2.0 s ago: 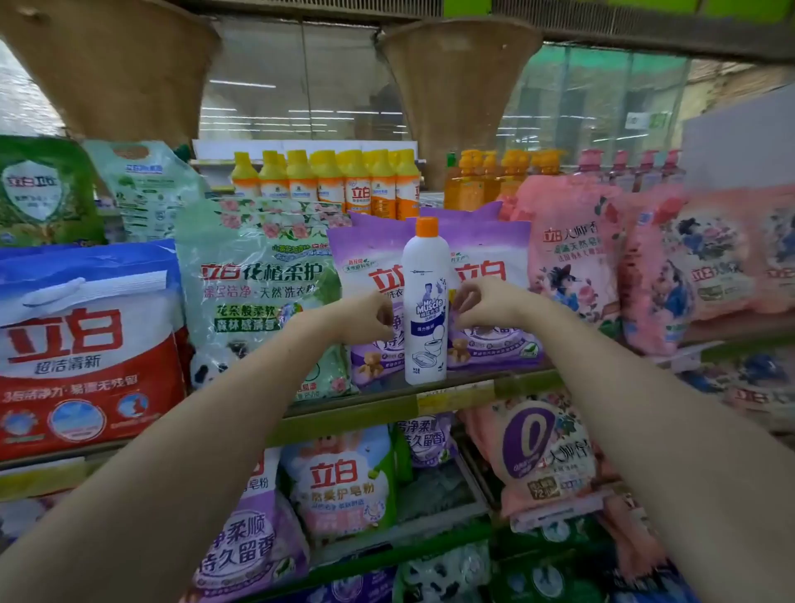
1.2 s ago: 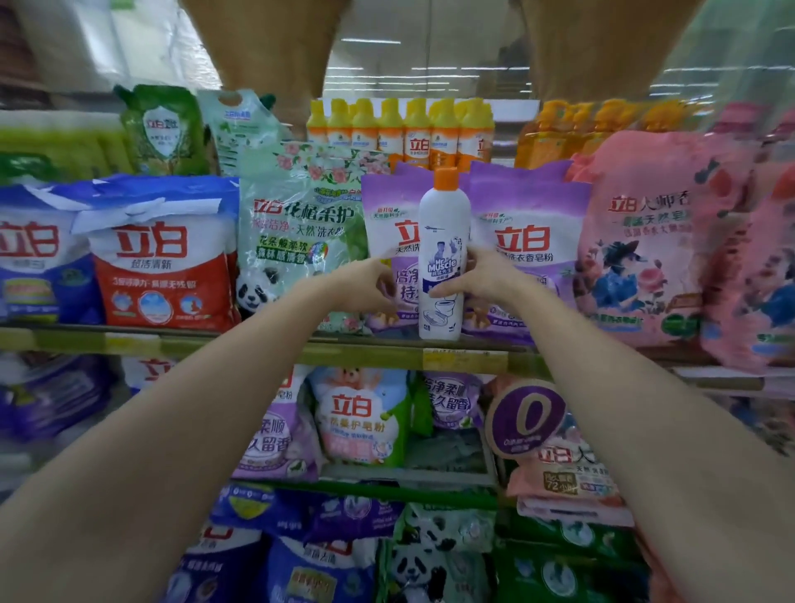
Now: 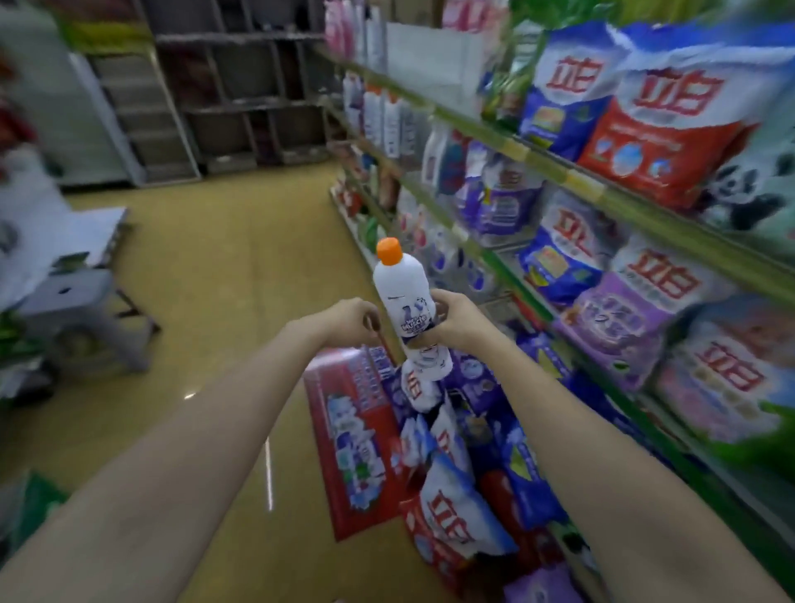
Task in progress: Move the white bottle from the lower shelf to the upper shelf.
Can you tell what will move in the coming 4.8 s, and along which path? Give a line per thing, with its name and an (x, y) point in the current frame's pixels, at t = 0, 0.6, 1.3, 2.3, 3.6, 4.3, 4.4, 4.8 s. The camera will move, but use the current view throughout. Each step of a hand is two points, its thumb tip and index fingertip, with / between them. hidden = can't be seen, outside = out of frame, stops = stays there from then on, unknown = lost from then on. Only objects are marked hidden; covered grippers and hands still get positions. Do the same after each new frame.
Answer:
white bottle with orange cap: (409, 306) (315, 337) (301, 277) (278, 181) (301, 118) (313, 48) (316, 43) (330, 28)
left hand: (377, 342)/(377, 334) (296, 369)/(299, 356) (299, 278)/(297, 273) (279, 171)/(282, 179) (304, 98)/(312, 118) (317, 31)/(321, 42) (319, 26)/(324, 37) (331, 14)/(337, 21)
right hand: (411, 347)/(409, 311) (317, 368)/(317, 341) (303, 296)/(299, 287) (283, 193)/(290, 196) (310, 129)/(313, 131) (312, 63)/(318, 62) (315, 57)/(321, 57) (329, 41)/(336, 42)

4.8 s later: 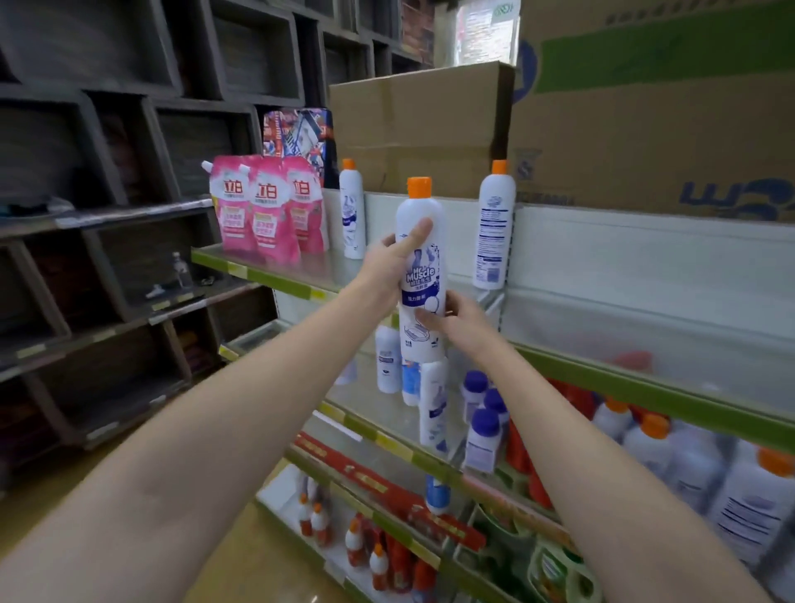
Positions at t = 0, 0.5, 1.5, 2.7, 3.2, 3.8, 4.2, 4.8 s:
white bottle with orange cap: (421, 271) (369, 226) (312, 219) (333, 215) (337, 213) stops
left hand: (430, 228)/(424, 243) (369, 193)/(370, 205) (314, 194)/(322, 199) (333, 196)/(336, 193) (337, 197)/(340, 193) (385, 212)/(388, 215) (457, 234)/(460, 232) (495, 236)/(491, 227)
right hand: (412, 311)/(422, 303) (368, 256)/(377, 251) (311, 244)/(324, 238) (334, 240)/(351, 236) (340, 238)/(355, 236) (410, 240)/(421, 238) (471, 262)/(490, 256) (473, 276)/(507, 263)

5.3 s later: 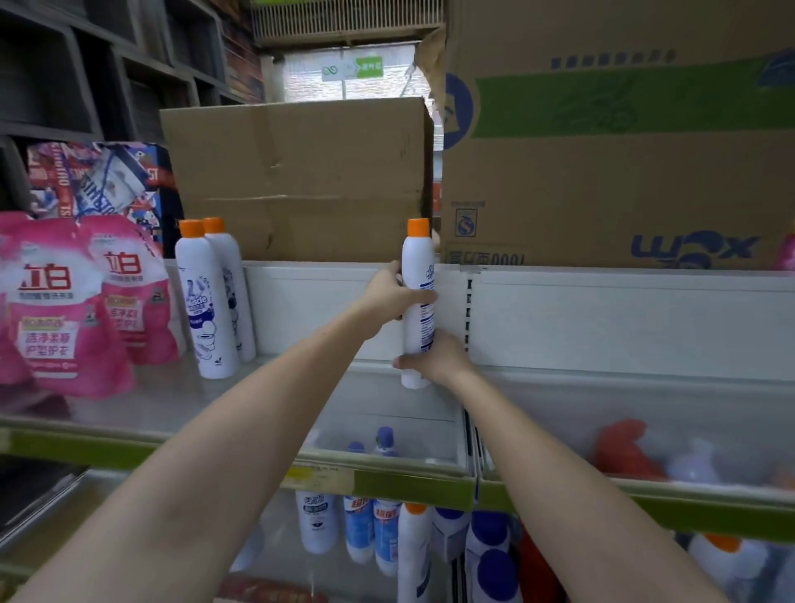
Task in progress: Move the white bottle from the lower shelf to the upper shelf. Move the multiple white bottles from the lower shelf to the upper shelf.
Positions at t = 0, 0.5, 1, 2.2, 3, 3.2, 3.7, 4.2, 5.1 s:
white bottle with orange cap: (417, 303) (351, 311) (343, 311) (151, 320) (181, 308) stops
left hand: (439, 296)/(419, 274) (365, 264)/(358, 255) (360, 261)/(353, 251) (177, 250)/(163, 250) (201, 269)/(174, 261) (195, 303)/(182, 305) (104, 391)/(108, 400) (74, 596)/(63, 602) outside
right hand: (392, 362)/(409, 348) (360, 379)/(346, 361) (346, 379)/(332, 355) (140, 387)/(169, 361) (188, 367)/(227, 353) (182, 370)/(217, 359) (151, 418)/(161, 412) (144, 596)/(144, 599) outside

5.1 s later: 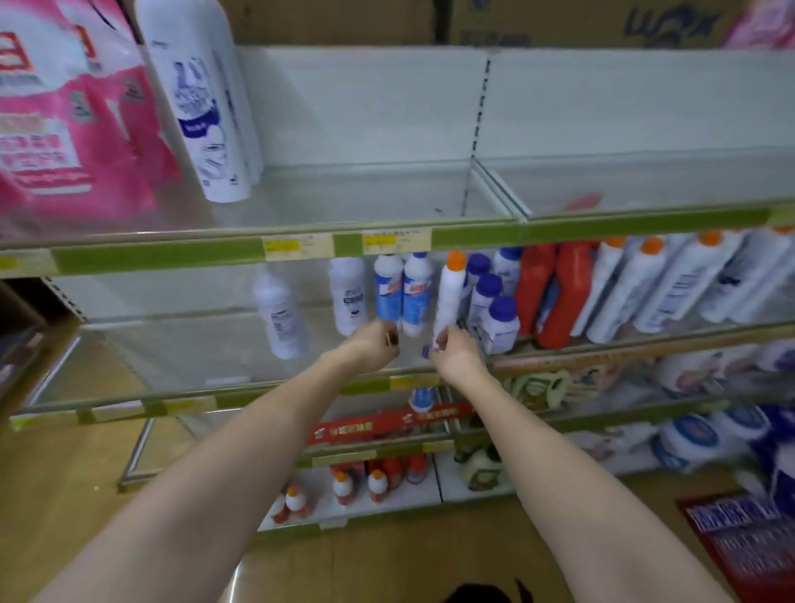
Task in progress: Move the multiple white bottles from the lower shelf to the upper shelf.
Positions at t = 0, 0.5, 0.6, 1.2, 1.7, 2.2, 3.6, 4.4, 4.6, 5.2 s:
white bottle with orange cap: (448, 301) (454, 300) (454, 300) (456, 304) (437, 323) (404, 364) (387, 455) (339, 447) (328, 434) (303, 415)
left hand: (393, 346)/(390, 347) (427, 327)/(424, 323) (428, 326)/(425, 322) (413, 336)/(407, 332) (393, 353)/(383, 350) (399, 417)/(391, 396) (400, 505)/(399, 465) (358, 486)/(381, 443) (361, 467)/(360, 428) (335, 445)/(326, 416)
right hand: (433, 350)/(439, 345) (448, 328)/(458, 315) (444, 328)/(454, 311) (441, 337)/(444, 302) (423, 343)/(407, 332) (378, 329)/(376, 341) (381, 319)/(394, 335) (311, 351)/(331, 352) (305, 348)/(340, 339) (280, 327)/(313, 321)

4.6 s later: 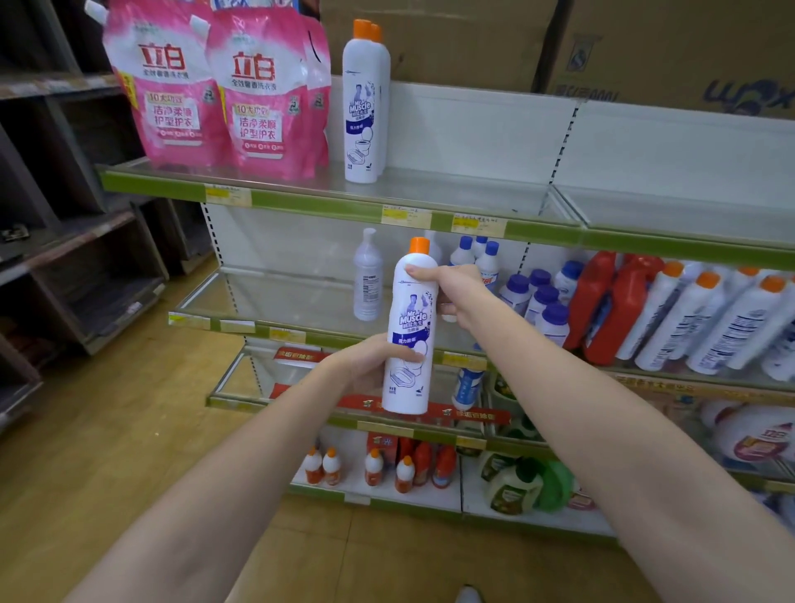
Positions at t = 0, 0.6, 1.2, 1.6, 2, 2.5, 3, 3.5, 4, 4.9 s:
white bottle with orange cap: (411, 328) (398, 312) (402, 211) (423, 147) (387, 91) (353, 118) stops
left hand: (425, 366)/(425, 351) (410, 346)/(405, 332) (414, 233)/(415, 233) (436, 177)/(437, 173) (397, 124)/(391, 104) (364, 150)/(359, 133) (367, 144)/(353, 126) (354, 170)/(348, 173) (439, 254)/(430, 259) (617, 310)/(607, 312)
right hand: (405, 273)/(427, 279) (393, 254)/(409, 264) (429, 140)/(384, 164) (442, 54)/(402, 88) (385, 12)/(388, 31) (340, 62)/(366, 55) (354, 100)/(376, 102) (367, 134)/(383, 141) (469, 254)/(481, 256) (638, 322)/(646, 324)

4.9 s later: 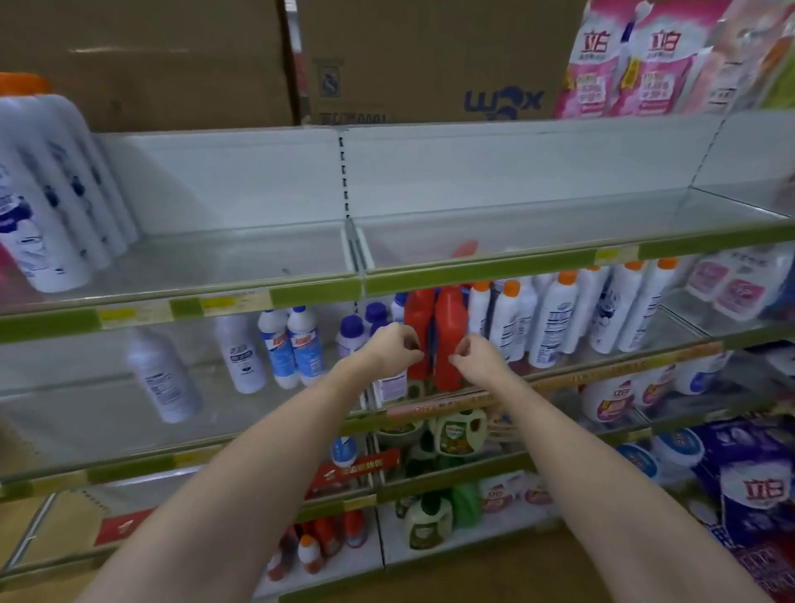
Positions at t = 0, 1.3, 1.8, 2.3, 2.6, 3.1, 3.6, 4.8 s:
white bottle with orange cap: (504, 322) (511, 339) (509, 385) (509, 422) (509, 422) (497, 404) (507, 400) (432, 393)
left hand: (420, 355)/(413, 358) (503, 389)/(486, 366) (532, 433)/(523, 410) (536, 467)/(523, 449) (535, 470)/(521, 448) (539, 431)/(505, 410) (534, 425)/(526, 418) (467, 434)/(450, 409)
right hand: (451, 355)/(458, 356) (505, 335)/(512, 323) (505, 328)/(494, 340) (498, 348)/(495, 357) (498, 348)/(494, 356) (488, 329)/(492, 339) (491, 330)/(496, 336) (411, 360)/(405, 337)

